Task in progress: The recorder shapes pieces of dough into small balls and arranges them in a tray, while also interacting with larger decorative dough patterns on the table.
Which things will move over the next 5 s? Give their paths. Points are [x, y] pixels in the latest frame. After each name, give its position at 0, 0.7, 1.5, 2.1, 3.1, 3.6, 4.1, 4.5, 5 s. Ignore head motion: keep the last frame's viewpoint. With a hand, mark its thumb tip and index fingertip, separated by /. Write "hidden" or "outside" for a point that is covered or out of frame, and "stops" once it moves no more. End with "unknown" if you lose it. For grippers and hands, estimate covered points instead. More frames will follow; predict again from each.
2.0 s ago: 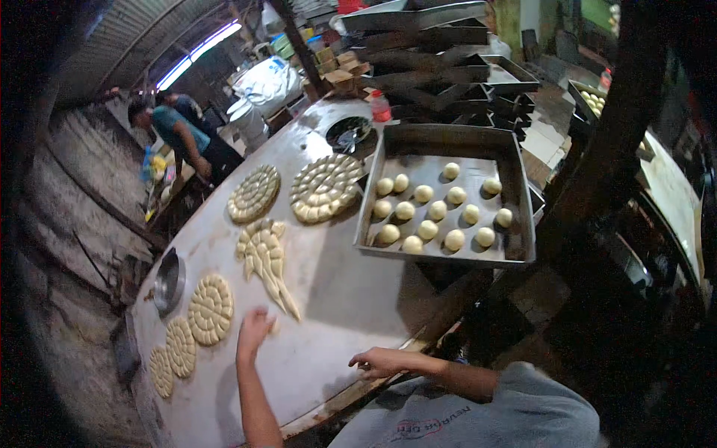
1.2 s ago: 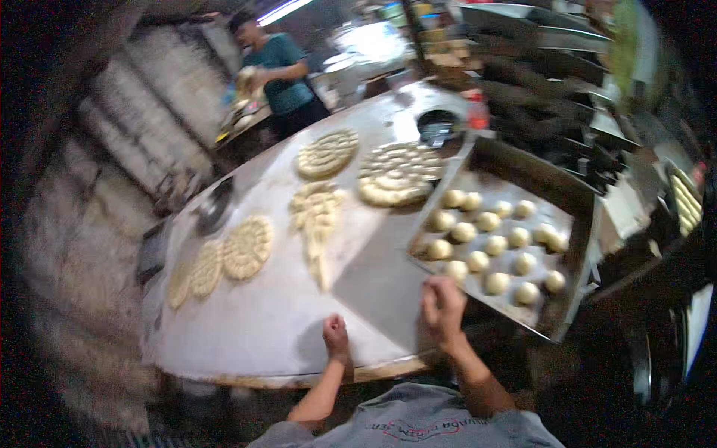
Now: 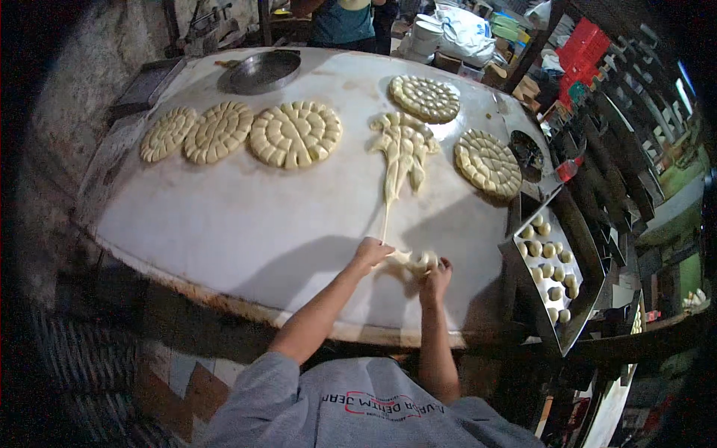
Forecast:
small dough piece: [387, 256] [287, 260] [301, 283] [262, 282] [260, 262] [240, 256] [217, 265] [225, 251] [290, 215]
small dough piece: [426, 262] [436, 273] [398, 283] [404, 289] [437, 289] [436, 285] [428, 291] [425, 289] [392, 293]
left hand: [392, 251]/[387, 256] [289, 231]/[279, 230] [312, 282]/[308, 281] [269, 277]/[265, 274] [265, 257]/[261, 258] [236, 237]/[239, 240] [224, 264]/[222, 262] [231, 247]/[227, 246] [291, 209]/[293, 211]
right hand: [432, 260]/[439, 257] [428, 267]/[439, 258] [389, 280]/[395, 276] [400, 285]/[405, 281] [438, 281]/[442, 280] [437, 278]/[441, 277] [426, 285]/[430, 283] [415, 287]/[427, 280] [383, 296]/[384, 289]

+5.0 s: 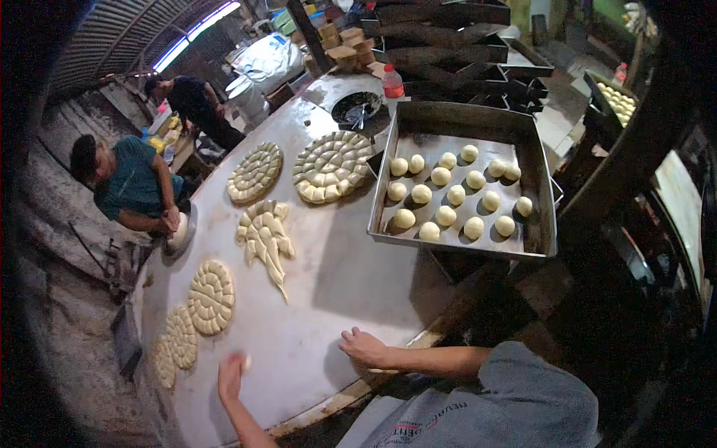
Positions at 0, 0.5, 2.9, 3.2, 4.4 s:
small dough piece: [244, 363] [409, 146] hidden hidden hidden
small dough piece: [355, 343] [442, 297] hidden hidden hidden
small dough piece: hidden hidden [327, 360] [303, 383] [264, 407]
small dough piece: hidden hidden [415, 330] [381, 318] [380, 324]
stretchy dough piece: hidden hidden [325, 336] [320, 353] [313, 360]
left hand: [240, 360]/[242, 360] [416, 143]/[407, 138] [308, 353]/[310, 349] [303, 373]/[297, 374] [273, 405]/[263, 403]
right hand: [350, 352]/[347, 346] [441, 308]/[419, 293] [423, 324]/[422, 320] [379, 324]/[375, 310] [375, 323]/[381, 315]

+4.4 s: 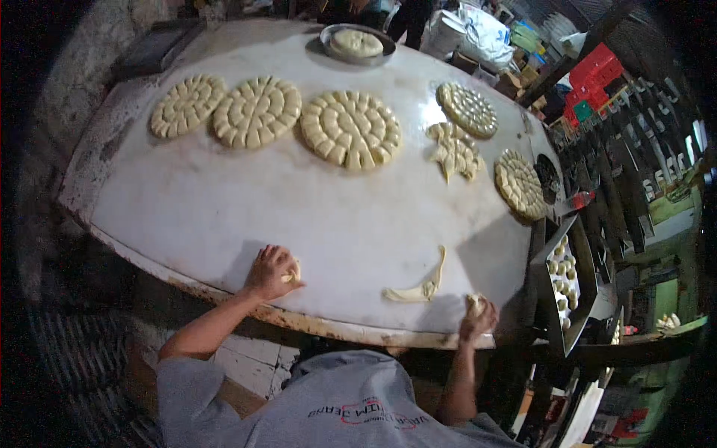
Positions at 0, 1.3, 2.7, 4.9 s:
small dough piece: [289, 272] [304, 263] hidden hidden
small dough piece: [475, 305] [457, 280] [618, 328] hidden
stretchy dough piece: [426, 288] [426, 288] hidden [369, 255]
left hand: [307, 282]/[292, 268] [317, 260]/[310, 258] [580, 259]/[577, 255] [368, 248]/[363, 248]
right hand: [474, 301]/[482, 299] [450, 279]/[452, 278] [614, 331]/[618, 332] [480, 282]/[488, 275]

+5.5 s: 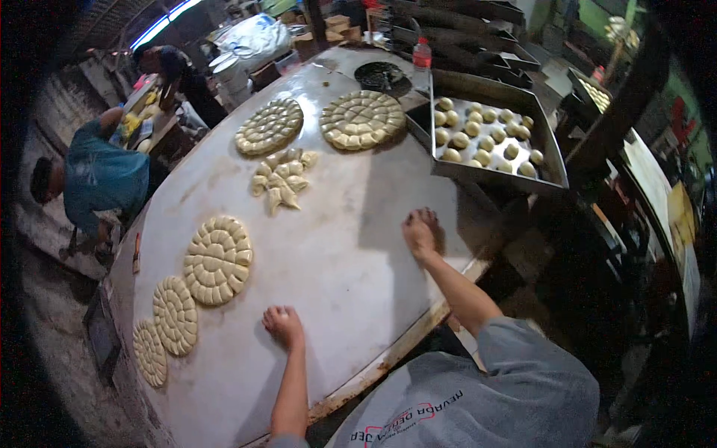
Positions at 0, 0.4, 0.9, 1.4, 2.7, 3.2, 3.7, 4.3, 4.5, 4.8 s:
stretchy dough piece: [280, 319] [275, 362] [305, 363] [450, 72] hidden hidden hidden hidden hidden hidden
small dough ball: [418, 227] [433, 262] [410, 283] [521, 243] [477, 97] hidden hidden hidden hidden hidden
small dough piece: hidden hidden hidden hidden [280, 207] [283, 238] [309, 370] [328, 349] [327, 340] [324, 343]
left hand: [288, 312]/[286, 315] [282, 349]/[281, 351] [306, 344]/[299, 340] [451, 80]/[448, 72] [279, 204]/[277, 213] [279, 227]/[281, 232] [296, 374]/[296, 367] [330, 347]/[330, 351] [325, 338]/[325, 343] [322, 336]/[321, 339]
right hand: [407, 226]/[411, 221] [422, 258]/[424, 254] [407, 291]/[403, 277] [527, 246]/[512, 236] [473, 96]/[474, 94] [465, 115]/[465, 107] [450, 81]/[447, 82] [453, 95]/[455, 95] [457, 102]/[453, 95] [445, 107]/[446, 103]

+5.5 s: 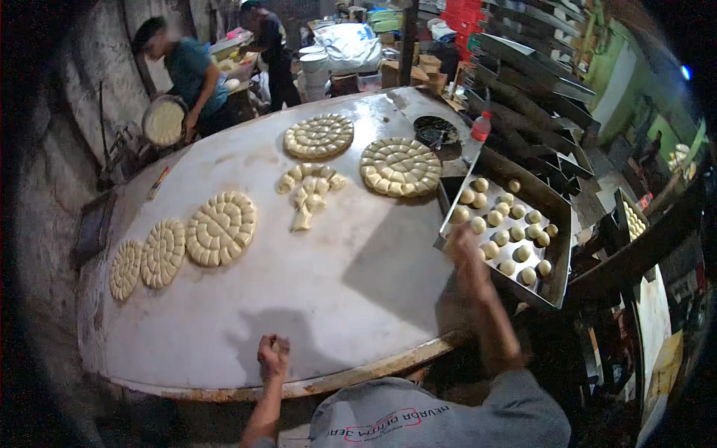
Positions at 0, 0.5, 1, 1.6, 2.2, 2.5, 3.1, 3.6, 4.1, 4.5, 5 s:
small dough piece: [274, 347] [309, 320] [279, 318] [251, 345] [328, 243] [507, 164] hidden hidden hidden hidden hidden
small dough ball: hidden [373, 300] [369, 297] [395, 317] [373, 340] [475, 336] [487, 163] hidden hidden hidden hidden
small dough piece: [301, 221] [301, 221] [301, 221] [301, 221] [301, 221] [301, 221] [301, 221] [312, 211] [286, 325] [302, 288] [277, 364]
small dough piece: hidden hidden hidden hidden hidden hidden hidden hidden [325, 215] [369, 319] [395, 317]
left hand: [288, 332]/[285, 333] [310, 317]/[307, 319] [280, 313]/[279, 315] [249, 334]/[248, 337] [329, 251]/[324, 231] [507, 172]/[506, 158] [337, 311]/[335, 310] [325, 214]/[318, 213] [301, 346]/[299, 346] [313, 291]/[303, 294] [267, 359]/[259, 363]
right hand: [473, 243]/[469, 234] [368, 300]/[373, 299] [363, 293]/[368, 293] [392, 307]/[393, 304] [363, 351]/[361, 342] [483, 334]/[469, 318] [474, 157]/[484, 147] [393, 335]/[396, 330] [311, 225]/[322, 217] [363, 323]/[367, 327] [389, 321]/[396, 309]

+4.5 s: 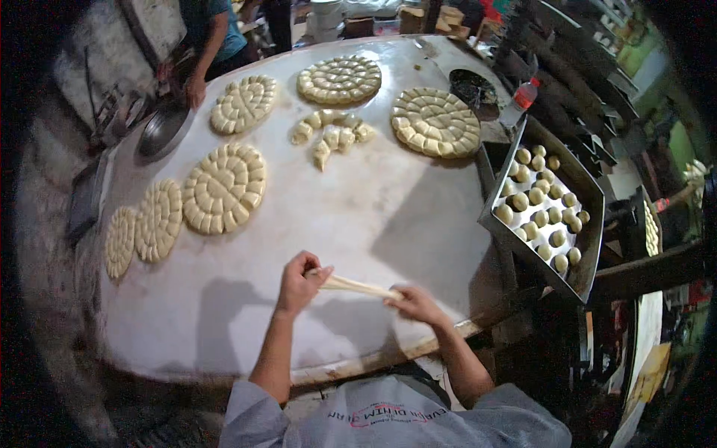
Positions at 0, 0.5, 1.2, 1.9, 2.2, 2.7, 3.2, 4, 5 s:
small dough piece: [325, 279] [291, 352] [293, 318] [302, 284] [244, 293] [226, 318] [240, 324] [564, 162] hidden
small dough piece: [392, 296] [420, 292] [434, 284] [394, 267] [430, 284] [423, 292] [400, 290] [600, 227] hidden
small dough piece: hidden [368, 133] [368, 133] [368, 133] [368, 133] [368, 133] [368, 133] [368, 133] [373, 118]
left hand: [330, 268]/[318, 272] [276, 339]/[267, 344] [322, 317]/[309, 314] [318, 271]/[314, 274] [255, 281]/[252, 282] [239, 305]/[237, 305] [244, 322]/[237, 313] [559, 171]/[560, 158] [289, 292]/[291, 292]
right hand: [386, 302]/[389, 304] [413, 297]/[421, 283] [426, 281]/[437, 273] [388, 262]/[392, 259] [425, 279]/[430, 274] [411, 288]/[414, 282] [390, 298]/[393, 286] [605, 237]/[602, 221] [369, 122]/[377, 115]

